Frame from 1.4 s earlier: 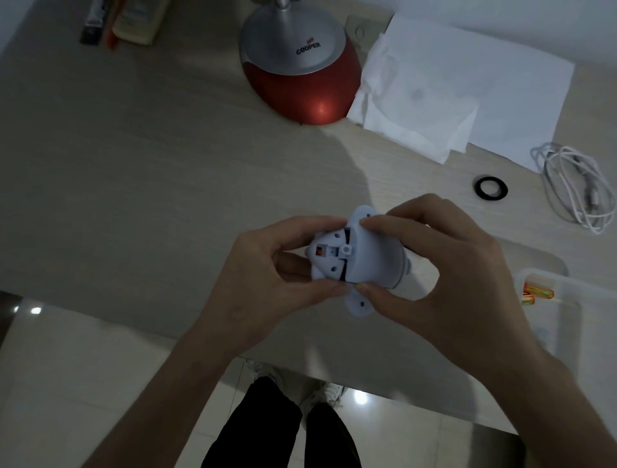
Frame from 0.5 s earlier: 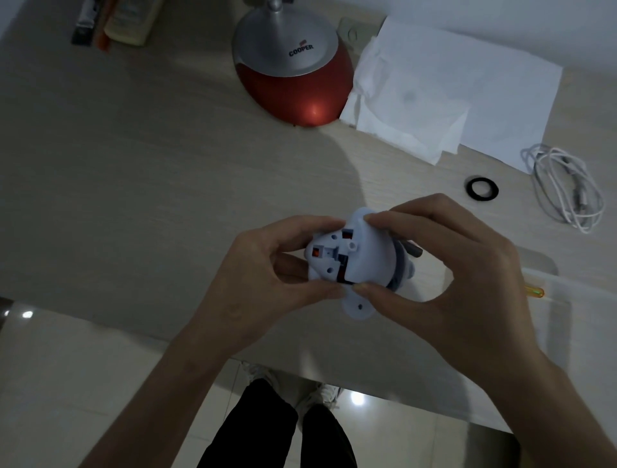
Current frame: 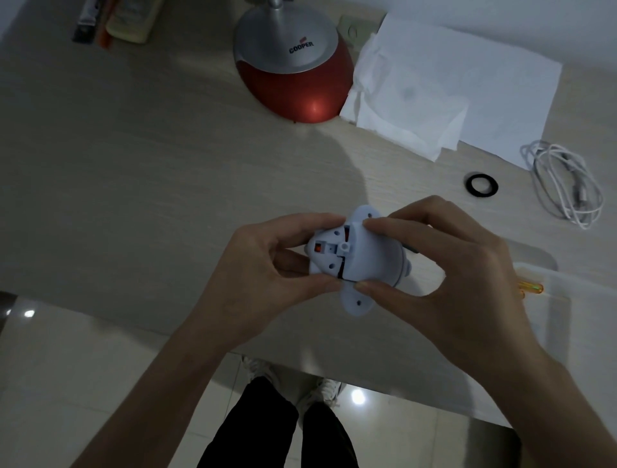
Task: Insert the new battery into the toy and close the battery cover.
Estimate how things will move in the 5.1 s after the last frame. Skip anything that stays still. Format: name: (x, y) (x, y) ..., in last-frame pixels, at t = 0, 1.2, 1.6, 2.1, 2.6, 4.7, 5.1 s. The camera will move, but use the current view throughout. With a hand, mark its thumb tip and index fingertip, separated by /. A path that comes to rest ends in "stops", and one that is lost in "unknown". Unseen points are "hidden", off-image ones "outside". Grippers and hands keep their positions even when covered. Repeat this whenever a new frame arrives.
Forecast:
white bear-shaped toy: (349, 259) (353, 255) (352, 255) (345, 260) (352, 265) (374, 250) (372, 251)
white battery cover: (374, 256) (386, 247) (386, 253) (384, 254) (386, 258) hidden (407, 245)
left hand: (341, 283)/(339, 214) (365, 277)/(346, 204) (359, 285)/(348, 207) (347, 286)/(337, 213) (355, 291)/(345, 219) (374, 273)/(364, 182) (373, 273)/(364, 186)
right hand: (360, 277)/(369, 225) (375, 277)/(375, 202) (363, 283)/(372, 212) (366, 288)/(374, 216) (367, 293)/(379, 227) unknown

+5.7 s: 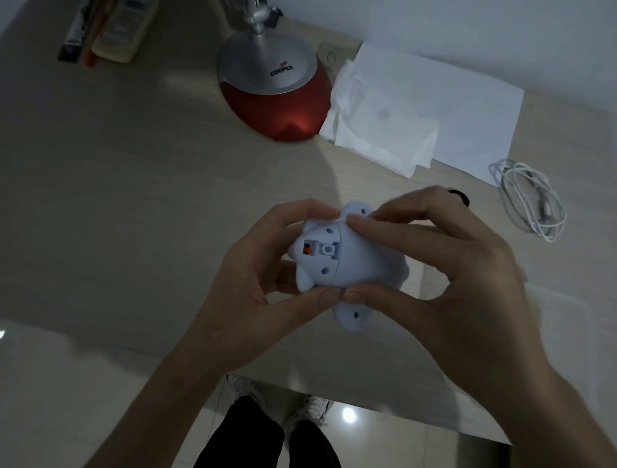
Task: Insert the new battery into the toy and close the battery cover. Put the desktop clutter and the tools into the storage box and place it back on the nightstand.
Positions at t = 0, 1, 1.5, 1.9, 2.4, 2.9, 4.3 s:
white bear-shaped toy: (349, 262) (315, 292) (312, 283) (325, 283) (305, 278) (304, 277) (301, 276)
white battery cover: (370, 259) (319, 290) (315, 281) (328, 280) (308, 278) (307, 276) (303, 275)
left hand: (340, 279)/(332, 208) (312, 322)/(313, 265) (307, 313)/(308, 258) (319, 313)/(322, 259) (304, 300)/(304, 254) (305, 299)/(305, 251) (416, 248)/(407, 223)
right hand: (350, 281)/(352, 215) (354, 296)/(363, 246) (385, 254)/(390, 222) (400, 260)/(410, 225) (391, 275)/(400, 239) (393, 272)/(399, 237) (523, 293)/(545, 241)

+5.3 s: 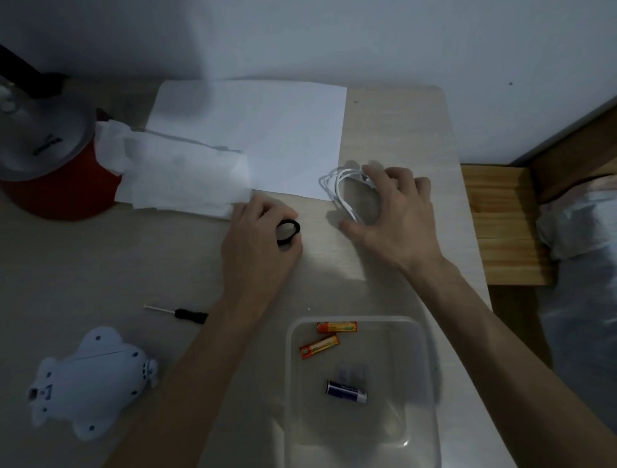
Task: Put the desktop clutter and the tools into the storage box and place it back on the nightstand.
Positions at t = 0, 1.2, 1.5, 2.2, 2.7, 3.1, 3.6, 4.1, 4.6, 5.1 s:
black ring: (286, 232) (329, 415) (324, 415) (324, 415) (324, 415) (324, 415) (324, 415) (324, 415) (324, 415) (317, 414)
coiled white cable: (353, 191) (394, 379) (348, 372) (360, 385) (360, 385) (360, 385) (360, 385) (360, 385) (360, 385) (354, 381)
small black-handled screwdriver: (181, 314) (181, 314) (181, 314) (181, 314) (181, 314) (211, 320) (244, 333) (246, 339) (250, 348) (260, 356)
left hand: (293, 234)/(293, 221) (340, 422)/(338, 395) (263, 402)/(268, 380) (214, 349)/(208, 325) (216, 308)/(202, 289) (223, 314)/(213, 323) (238, 349)/(245, 329) (239, 358)/(251, 331) (243, 372)/(250, 365) (252, 383)/(259, 376)
right hand: (336, 217)/(366, 168) (378, 416)/(410, 335) (348, 412)/(379, 347) (383, 412)/(432, 348) (398, 440)/(433, 357) (398, 410)/(437, 342) (381, 401)/(408, 345) (380, 400)/(403, 345) (370, 411)/(406, 343) (401, 383)/(399, 349)

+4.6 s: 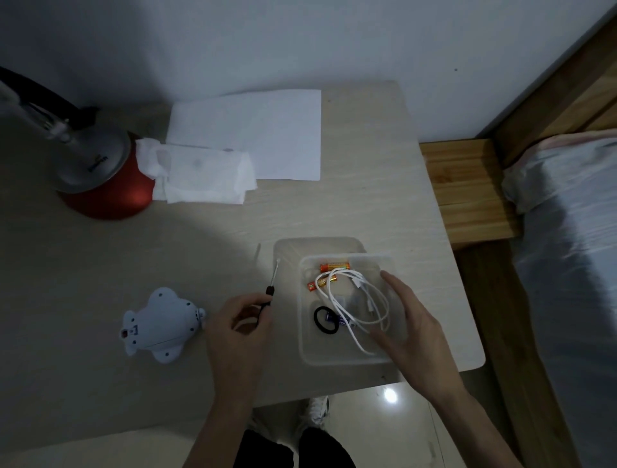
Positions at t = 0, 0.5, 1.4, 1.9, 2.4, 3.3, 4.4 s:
black ring: (327, 319) (322, 318) (432, 340) hidden hidden hidden hidden
coiled white cable: (353, 302) (347, 299) (486, 274) hidden hidden hidden hidden
small black-handled screwdriver: (270, 290) (280, 297) (385, 249) hidden hidden hidden hidden
clear plastic storage box: (352, 309) (345, 304) (473, 278) hidden hidden hidden hidden
left hand: (267, 309)/(272, 299) (275, 316)/(279, 307) (336, 274)/(351, 264) unknown
right hand: (363, 325)/(384, 273) (381, 299)/(377, 275) (535, 302)/(585, 234) unknown

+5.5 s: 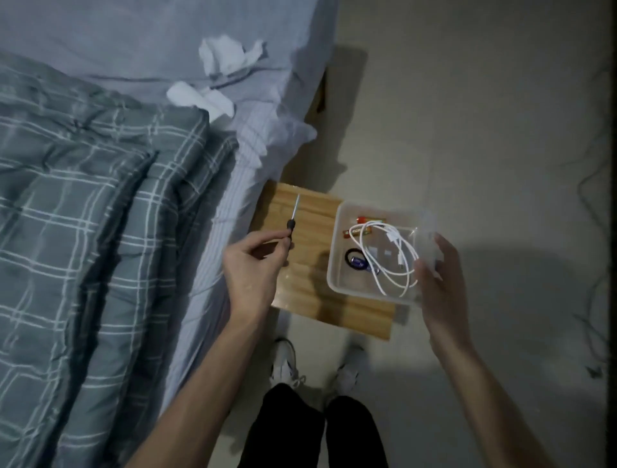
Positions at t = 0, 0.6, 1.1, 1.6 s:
black ring: (357, 260) (324, 260) stops
coiled white cable: (385, 253) (341, 258) stops
small black-handled screwdriver: (291, 224) (291, 246) (296, 248) (296, 248)
clear plastic storage box: (379, 253) (340, 258) stops
left hand: (285, 241)/(288, 230) (288, 258)/(290, 251) (295, 257)/(297, 253) (298, 256)/(297, 249)
right hand: (418, 258)/(431, 232) (362, 264)/(371, 247) (363, 267)/(371, 251) (357, 264)/(375, 246)

